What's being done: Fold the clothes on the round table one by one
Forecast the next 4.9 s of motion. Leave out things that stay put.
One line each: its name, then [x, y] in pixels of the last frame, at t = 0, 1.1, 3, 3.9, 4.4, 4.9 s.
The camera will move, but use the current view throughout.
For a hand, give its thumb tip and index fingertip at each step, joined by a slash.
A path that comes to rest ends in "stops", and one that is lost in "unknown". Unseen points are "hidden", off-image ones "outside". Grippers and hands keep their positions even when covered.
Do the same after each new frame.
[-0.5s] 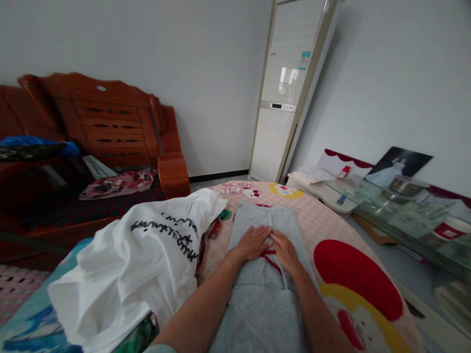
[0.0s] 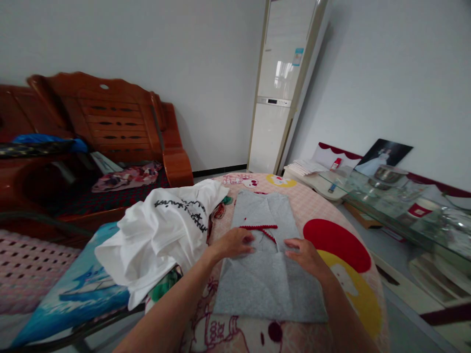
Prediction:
gray T-shirt: [266, 247] [266, 249] [263, 226] stops
left hand: [252, 250]/[253, 241] [248, 261]/[248, 260] [248, 194]/[250, 189] [248, 202]/[247, 195] [239, 198]/[237, 191] [241, 194]/[241, 192]
right hand: [288, 252]/[283, 242] [300, 266]/[289, 256] unknown

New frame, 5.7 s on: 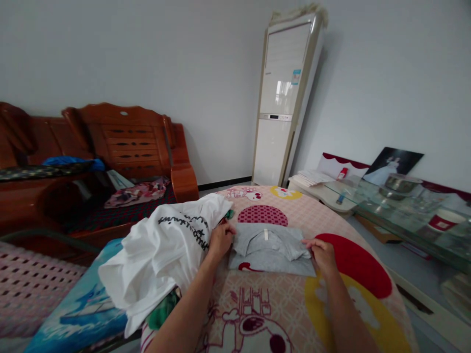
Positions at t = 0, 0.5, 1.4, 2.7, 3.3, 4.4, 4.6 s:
left hand: [228, 234]/[236, 235] [244, 237]/[250, 231] [245, 237]/[251, 231] [263, 254]/[270, 243] [270, 260]/[274, 239] stops
right hand: [311, 245]/[306, 248] [294, 248]/[284, 239] [296, 249]/[285, 240] [276, 250]/[269, 244] [277, 247]/[277, 235] [304, 242]/[305, 246] [305, 241]/[307, 249]

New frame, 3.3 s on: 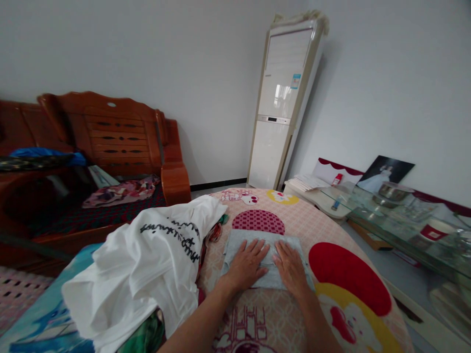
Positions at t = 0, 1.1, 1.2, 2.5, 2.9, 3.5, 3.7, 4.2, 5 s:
gray T-shirt: [268, 259] [267, 259] [268, 259] [266, 258] [266, 258] [262, 259] [263, 259] [312, 247] [335, 249]
left hand: [266, 271]/[271, 248] [264, 268]/[272, 249] [264, 268]/[272, 248] [265, 269]/[273, 249] [265, 269]/[272, 249] [265, 270]/[272, 249] [263, 262]/[269, 245] [253, 251]/[259, 240] [254, 252]/[259, 246]
right hand: [274, 256]/[274, 244] [302, 251]/[303, 255] [303, 250]/[305, 259] [296, 250]/[293, 239] [282, 256]/[281, 243] [269, 238]/[265, 236] [268, 240]/[269, 239] [325, 234]/[323, 230] [324, 240]/[328, 234]

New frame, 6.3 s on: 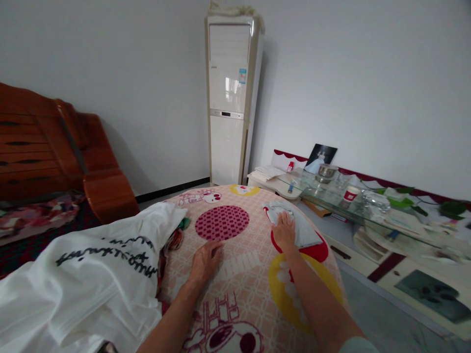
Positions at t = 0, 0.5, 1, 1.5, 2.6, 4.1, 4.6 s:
white T-shirt with black lettering: [112, 265] [112, 265] [112, 265] [112, 265] [197, 261] [230, 253] [238, 249]
left hand: [218, 250]/[222, 246] [218, 251]/[223, 247] [202, 249]/[206, 236] [138, 244]/[141, 227] [241, 268]/[250, 271] [223, 256]/[231, 247] [211, 255]/[218, 251]
right hand: [274, 225]/[279, 216] [252, 238]/[256, 228] [254, 243]/[255, 235] [253, 242]/[254, 234] [243, 240]/[238, 247] [241, 246]/[241, 250] [277, 230]/[277, 240]

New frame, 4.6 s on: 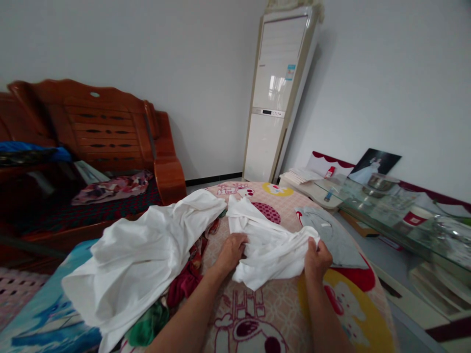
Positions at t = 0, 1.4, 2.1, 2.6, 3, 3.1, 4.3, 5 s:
white T-shirt with black lettering: [269, 247] [270, 271] [261, 271] [262, 274] [262, 275] [260, 271] [259, 245] [249, 228]
left hand: [241, 246]/[249, 243] [257, 248]/[263, 243] [219, 216]/[220, 216] [244, 238]/[253, 229] [242, 235]/[243, 238] [241, 233]/[241, 237] [239, 228]/[241, 226] [226, 231]/[225, 227]
right hand: [313, 238]/[311, 249] [305, 239]/[305, 249] [296, 240]/[296, 235] [293, 242]/[294, 255] [285, 272]/[284, 266] unknown

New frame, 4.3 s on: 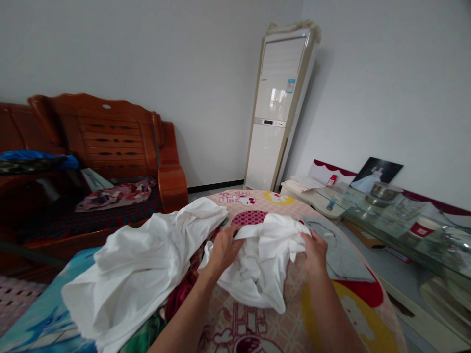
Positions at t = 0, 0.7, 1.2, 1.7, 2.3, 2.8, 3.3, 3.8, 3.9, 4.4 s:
white T-shirt with black lettering: [261, 255] [251, 237] [258, 251] [258, 251] [259, 252] [256, 252] [259, 253] [261, 248] [260, 246] [259, 244]
left hand: [241, 238]/[243, 235] [228, 240]/[227, 236] [233, 239]/[226, 252] [236, 239]/[241, 235] [225, 238]/[222, 220] [225, 245]/[232, 237] [211, 235]/[219, 227] [246, 248]/[249, 249] [260, 274]/[263, 269] [260, 275]/[263, 277]
right hand: [302, 232]/[299, 227] [273, 246]/[275, 243] [306, 243]/[307, 236] [301, 249]/[300, 241] [315, 251]/[313, 246] [293, 256]/[290, 247] [329, 254]/[327, 249] [321, 252]/[319, 247] [321, 253]/[318, 247] [324, 251]/[322, 249]

